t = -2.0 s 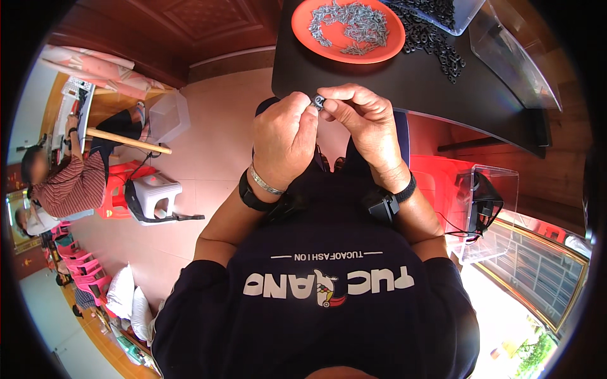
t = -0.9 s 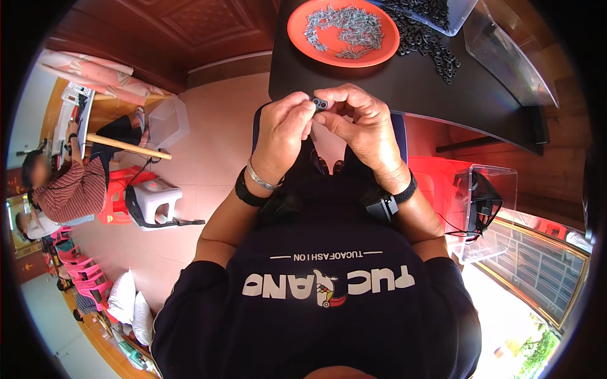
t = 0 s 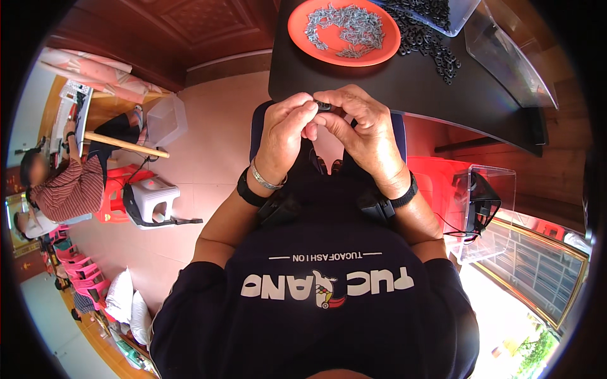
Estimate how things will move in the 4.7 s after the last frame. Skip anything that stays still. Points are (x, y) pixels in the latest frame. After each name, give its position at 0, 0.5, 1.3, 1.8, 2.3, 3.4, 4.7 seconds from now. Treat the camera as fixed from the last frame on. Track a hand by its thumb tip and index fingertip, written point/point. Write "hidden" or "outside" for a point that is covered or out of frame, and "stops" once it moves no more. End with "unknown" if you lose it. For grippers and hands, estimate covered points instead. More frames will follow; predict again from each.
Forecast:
black oval plastic link: hidden hidden hidden hidden (398, 63) (317, 109) (308, 105)
left hand: (311, 105)/(318, 119) (308, 107)/(312, 128) (311, 104)/(323, 117) (319, 106)/(329, 118) (331, 95)/(337, 105) (321, 114)/(320, 122) (307, 106)/(311, 116)
right hand: (319, 119)/(320, 96) (319, 120)/(319, 104) (449, 38)/(447, 34) (425, 47)/(430, 51) (405, 59)/(397, 69) (346, 59)/(346, 55) (358, 25)/(364, 23)

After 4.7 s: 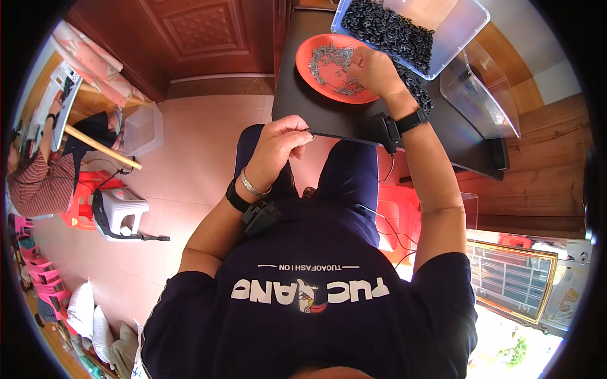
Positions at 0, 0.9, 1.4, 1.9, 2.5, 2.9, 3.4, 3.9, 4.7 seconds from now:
black oval plastic link: (307, 132) (322, 124) (320, 125) (316, 127) (321, 138) (315, 135) (316, 136) (335, 132) (325, 125)
small gray connector pin: hidden (329, 127) (326, 127) (326, 133) (325, 140) (320, 134) (321, 135) (339, 129) (331, 123)
black oval plastic link: hidden hidden hidden hidden hidden hidden (393, 88) (379, 108) (343, 117)
left hand: (306, 132)/(308, 142) (320, 128)/(317, 133) (317, 129)/(316, 133) (313, 131)/(314, 136) (319, 139)/(321, 143) (313, 136)/(315, 141) (313, 135)/(316, 143) (330, 127)/(334, 137) (322, 125)/(320, 134)
right hand: (353, 64)/(357, 63) (337, 120)/(333, 120) (334, 121)/(329, 123) (324, 131)/(324, 132) (333, 136)/(334, 136) (393, 87)/(393, 82) (394, 91)/(394, 88) (390, 109)/(377, 101) (351, 120)/(347, 108)

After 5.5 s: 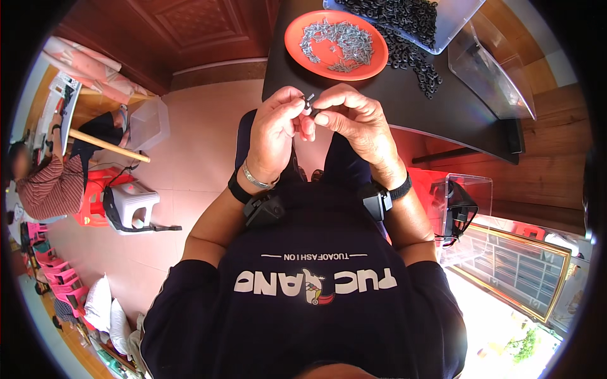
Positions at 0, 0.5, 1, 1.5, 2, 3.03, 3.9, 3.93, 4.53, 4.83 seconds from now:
black oval plastic link: (305, 108) (309, 106) (310, 105) (311, 104) (314, 105) (312, 114) (315, 121) (315, 121) (313, 126) (313, 127)
black oval plastic link: (315, 111) (321, 95) (315, 100) (316, 102) (319, 103) (316, 110) (318, 116) (317, 116) (315, 122) (315, 122)
right hand: (323, 118)/(316, 103) (331, 94)/(325, 86) (325, 102)/(320, 94) (311, 122)/(314, 97) (316, 120)/(319, 97) (319, 124)/(316, 102) (323, 130)/(319, 106) (322, 131)/(318, 107) (322, 135)/(317, 111) (321, 138)/(317, 110)

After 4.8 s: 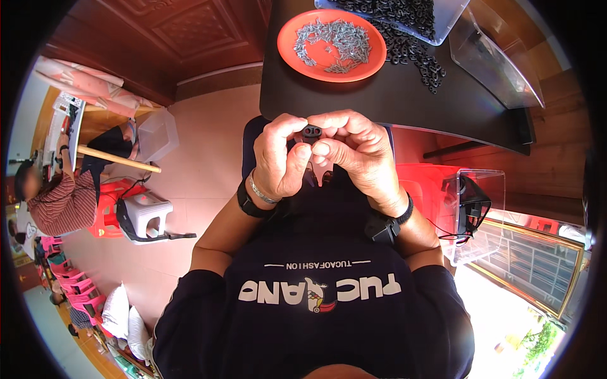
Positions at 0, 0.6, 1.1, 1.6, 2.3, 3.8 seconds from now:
black oval plastic link: (310, 135) (310, 131) (317, 123) (313, 128) stops
black oval plastic link: (312, 131) (312, 128) (323, 122) (318, 127) stops
left hand: (307, 147)/(300, 122) (307, 143)/(301, 119) (313, 127)/(312, 120) (309, 124)/(305, 136) (306, 126)/(306, 137) (311, 125)/(309, 139)

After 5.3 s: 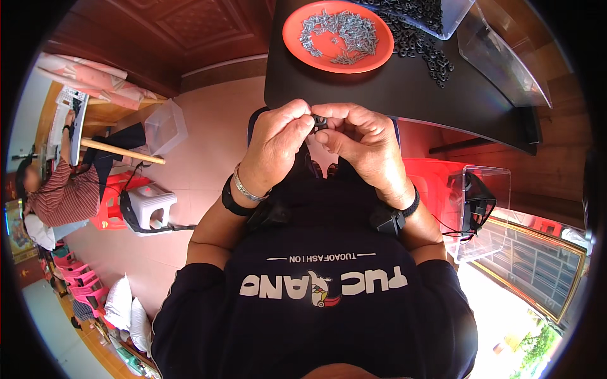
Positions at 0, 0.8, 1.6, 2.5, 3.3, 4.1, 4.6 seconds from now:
black oval plastic link: (318, 124) (321, 128) (328, 80) (312, 67) (316, 76) stops
black oval plastic link: (322, 121) (323, 123) (331, 76) (315, 63) (319, 72) stops
left hand: (310, 119)/(305, 131) (311, 119)/(307, 140) (318, 70)/(320, 93) (296, 53)/(317, 74) (311, 90)/(308, 65) (307, 78)/(304, 70) (307, 71)/(303, 85)
right hand: (319, 137)/(315, 112) (327, 138)/(317, 113) (330, 97)/(327, 67) (315, 84)/(311, 51) (320, 96)/(315, 58) (316, 86)/(311, 55) (318, 91)/(310, 61)

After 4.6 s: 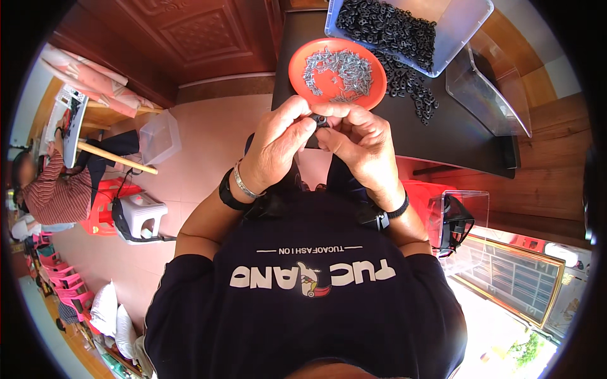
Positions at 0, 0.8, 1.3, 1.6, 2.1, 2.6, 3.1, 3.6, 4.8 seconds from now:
black oval plastic link: (318, 120) (319, 114) (309, 95) (310, 93) (309, 94) (315, 96) (322, 105) (328, 118) (340, 111)
small gray connector pin: hidden hidden hidden (319, 91) (319, 92) (320, 105) hidden hidden hidden
black oval plastic link: (322, 121) (323, 116) (315, 125) (318, 123) (328, 114) (321, 111) (326, 114) (325, 128) (340, 119)
left hand: (314, 120)/(308, 129) (314, 114)/(311, 120) (299, 96)/(306, 102) (302, 94)/(308, 100) (300, 95)/(306, 101) (308, 99)/(312, 104) (318, 107)/(318, 113) (317, 118)/(316, 127) (333, 104)/(325, 123)
right hand: (321, 136)/(317, 110) (324, 127)/(323, 104) (322, 132)/(322, 117) (317, 131)/(319, 119) (339, 112)/(335, 110) (335, 107)/(333, 112) (336, 108)/(333, 112) (332, 130)/(341, 116) (347, 122)/(353, 110)

